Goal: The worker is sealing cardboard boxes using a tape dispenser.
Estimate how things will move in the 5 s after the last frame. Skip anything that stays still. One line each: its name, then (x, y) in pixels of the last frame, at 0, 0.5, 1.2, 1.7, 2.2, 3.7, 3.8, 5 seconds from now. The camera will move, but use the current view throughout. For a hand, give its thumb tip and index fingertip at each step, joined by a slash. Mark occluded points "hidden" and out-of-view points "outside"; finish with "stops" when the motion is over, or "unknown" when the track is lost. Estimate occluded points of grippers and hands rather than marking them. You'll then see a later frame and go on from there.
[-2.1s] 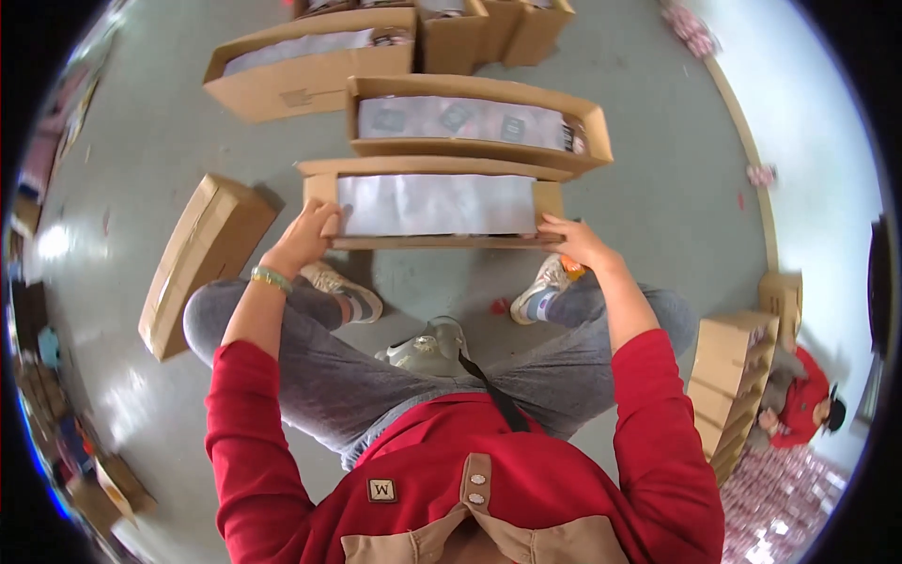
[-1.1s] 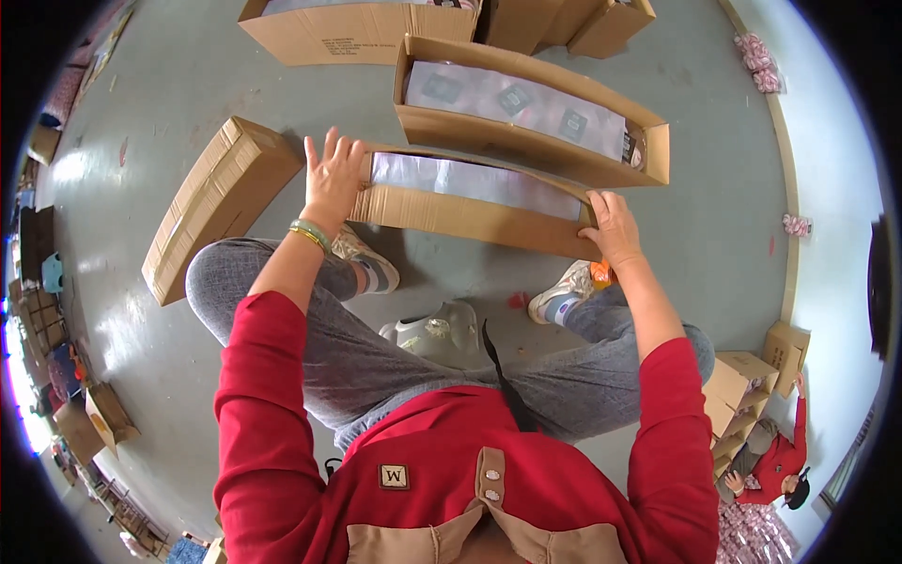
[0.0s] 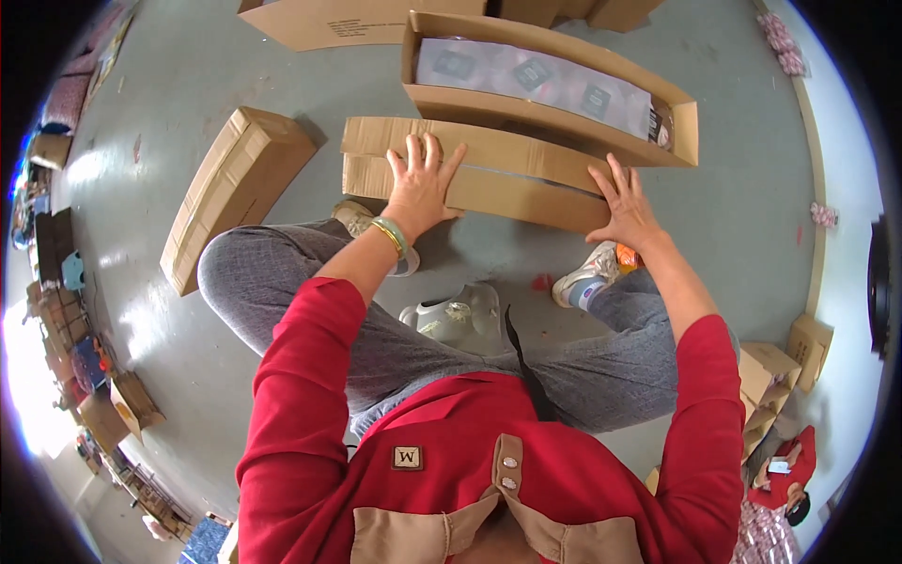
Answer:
long cardboard box: (479, 173) (506, 174) (519, 174) (570, 204) (526, 191) (280, 245) stops
orange tape dispenser: (626, 257) (626, 257) (626, 257) (626, 257) (624, 234) (406, 149) (410, 147) (451, 156)
left hand: (458, 214)/(459, 146) (435, 187)/(440, 134) (356, 137)/(346, 117) (341, 138)/(340, 119) (335, 140)/(336, 119) (350, 138)/(370, 154) (356, 137)/(374, 151) (365, 137)/(370, 140)
right hand: (597, 239)/(595, 169) (585, 264)/(581, 196) (578, 253)/(582, 187) (581, 238)/(590, 178) (621, 250)/(628, 255) (426, 162)/(425, 155) (428, 163)/(427, 155) (467, 172)/(469, 158)

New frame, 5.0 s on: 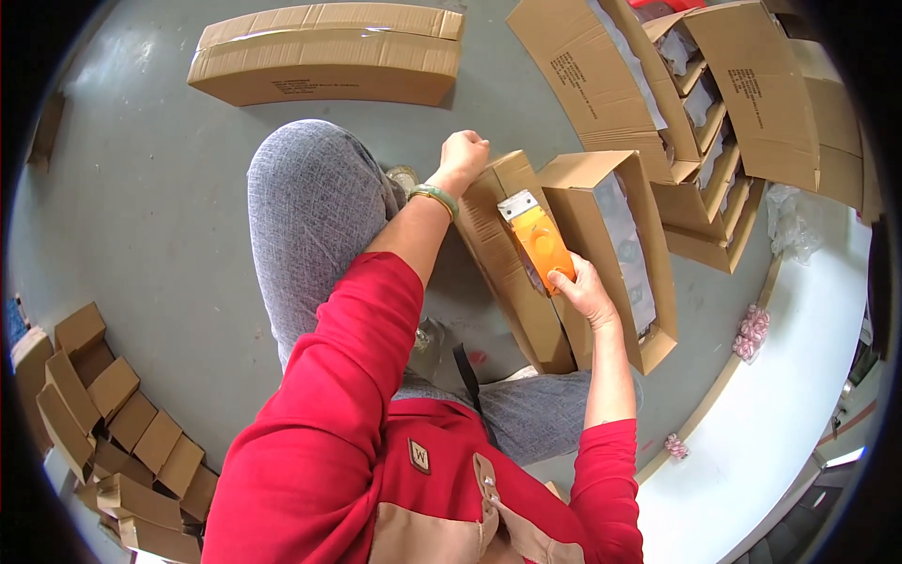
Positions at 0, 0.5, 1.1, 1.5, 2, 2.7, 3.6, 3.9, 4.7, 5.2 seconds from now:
long cardboard box: (524, 265) (524, 265) (580, 285) (585, 306) (561, 302) (571, 332) (515, 268) (508, 260) (510, 266) (498, 248)
orange tape dispenser: (537, 243) (535, 228) (560, 287) (554, 280) (571, 358) (572, 380) (602, 427) (600, 438) (546, 366) (560, 382)
left hand: (488, 147)/(484, 150) (480, 163)/(466, 145) (490, 167)/(512, 149) (463, 243)/(537, 205) (455, 222)/(528, 196) (504, 330)/(566, 319) (481, 296)/(549, 289) (480, 296)/(550, 290) (510, 351)/(558, 349) (509, 345)/(553, 350)
right hand: (548, 273)/(547, 257) (547, 255)/(556, 222) (550, 324)/(571, 290) (539, 311)/(557, 277) (551, 383)/(574, 356) (551, 406)/(574, 381) (582, 445)/(599, 426) (580, 459)/(597, 437) (532, 372)/(546, 360) (544, 399)/(565, 376)

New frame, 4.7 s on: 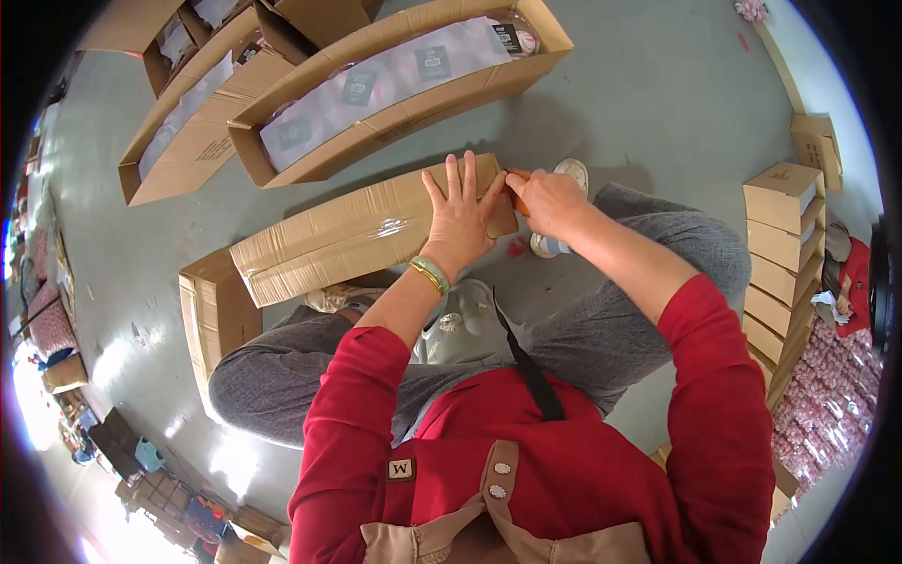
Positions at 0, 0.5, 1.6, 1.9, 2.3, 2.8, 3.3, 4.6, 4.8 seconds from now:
long cardboard box: (374, 233) (374, 230) (238, 247) (148, 267) stops
orange tape dispenser: (520, 193) (552, 175) (584, 137) (561, 123) (609, 104) (594, 96) (583, 75) (584, 98) (585, 98)
left hand: (490, 232)/(502, 171) (484, 231)/(504, 178) (297, 273)/(312, 255) (304, 219)/(294, 218) (280, 173)/(283, 166) (278, 205)/(269, 193) (317, 167)/(288, 141) (295, 158)/(282, 104) (305, 163)/(306, 128)
right hand: (531, 209)/(521, 186) (580, 198)/(557, 160) (589, 117)/(596, 108) (564, 102)/(573, 91) (577, 56)/(598, 53) (570, 64)/(574, 71) (542, 71)/(522, 42) (540, 66)/(552, 49) (546, 71)/(550, 28)

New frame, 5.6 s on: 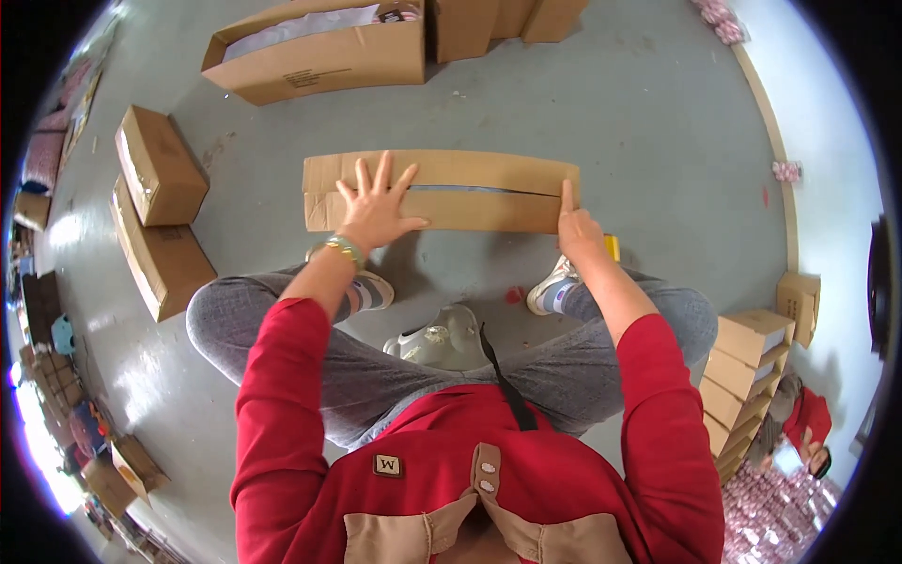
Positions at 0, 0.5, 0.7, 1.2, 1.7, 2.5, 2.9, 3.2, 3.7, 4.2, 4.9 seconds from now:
long cardboard box: (441, 190) (440, 195) (440, 198) (429, 212) (441, 208) (445, 204) (445, 204) (445, 204) (445, 204) (422, 204) (435, 206)
orange tape dispenser: (609, 251) (582, 265) (584, 262) (641, 247) (345, 175) (399, 170) (402, 173) (388, 185) (385, 185) (370, 187) (491, 207)
left hand: (420, 216)/(405, 164) (439, 218)/(428, 166) (429, 236)/(448, 172) (422, 246)/(450, 192) (460, 221)/(458, 179) (352, 177)/(373, 179) (348, 167)/(356, 174) (297, 168)/(305, 171) (332, 184)/(330, 190) (325, 189)/(317, 173) (383, 207)/(383, 149)
right hand: (565, 238)/(573, 184) (562, 245)/(577, 173) (562, 245)/(578, 173) (631, 234)/(632, 201) (356, 157)/(364, 143) (418, 170)/(418, 162) (419, 177)/(419, 165) (403, 179)/(413, 166) (396, 180)/(410, 170) (386, 180)/(406, 167) (510, 223)/(521, 194)

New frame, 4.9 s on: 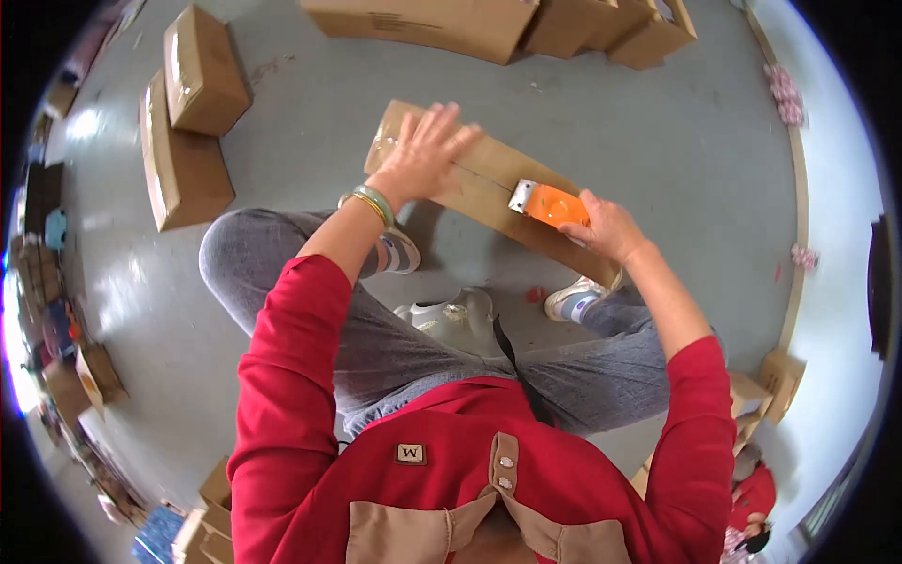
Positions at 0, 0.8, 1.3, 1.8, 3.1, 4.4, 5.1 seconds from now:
long cardboard box: (493, 189) (519, 201) (533, 209) (483, 173) (411, 143) (252, 103) (252, 103)
long cardboard box: (420, 23) (420, 23) (420, 23) (420, 23) (420, 23) outside (496, 122)
orange tape dispenser: (551, 206) (661, 300) (625, 275) (574, 249) (569, 266) (577, 249) (613, 262)
left hand: (443, 175)/(462, 117) (433, 217)/(484, 158) (483, 244)/(539, 195) (498, 237)/(556, 206) (514, 233)/(531, 219) (493, 20)/(495, 13) (559, 244)/(559, 242)
right hand: (567, 227)/(582, 203) (669, 326)/(683, 302) (636, 304)/(644, 278) (584, 287)/(598, 257) (572, 277)/(575, 266) (579, 281)/(604, 258) (614, 261)/(627, 241)

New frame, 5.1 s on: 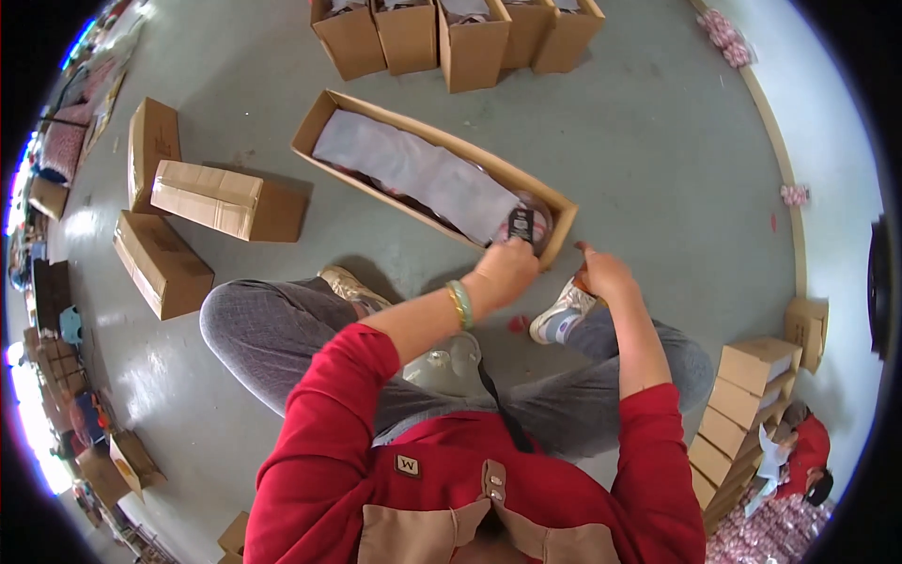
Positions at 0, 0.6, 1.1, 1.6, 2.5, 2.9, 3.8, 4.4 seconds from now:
long cardboard box: (434, 176) (453, 221) (452, 252) (453, 237) (457, 238) (465, 236) (451, 241) (472, 241)
orange tape dispenser: (582, 276) (599, 306) (620, 293) (606, 279) (582, 324) (621, 301) (541, 227) (393, 188)
left hand: (519, 275)/(519, 272) (339, 174)/(316, 155) (342, 247)/(335, 234) (336, 265)/(343, 253) (358, 234)/(360, 205) (446, 301)/(464, 250) (411, 251)/(415, 214) (417, 256)/(392, 215)
right hand: (582, 275)/(591, 252) (596, 284)/(594, 281) (571, 279)/(581, 278) (578, 294)/(578, 271) (560, 286)/(580, 289) (605, 270)/(623, 269) (533, 267)/(527, 253) (406, 193)/(399, 156)

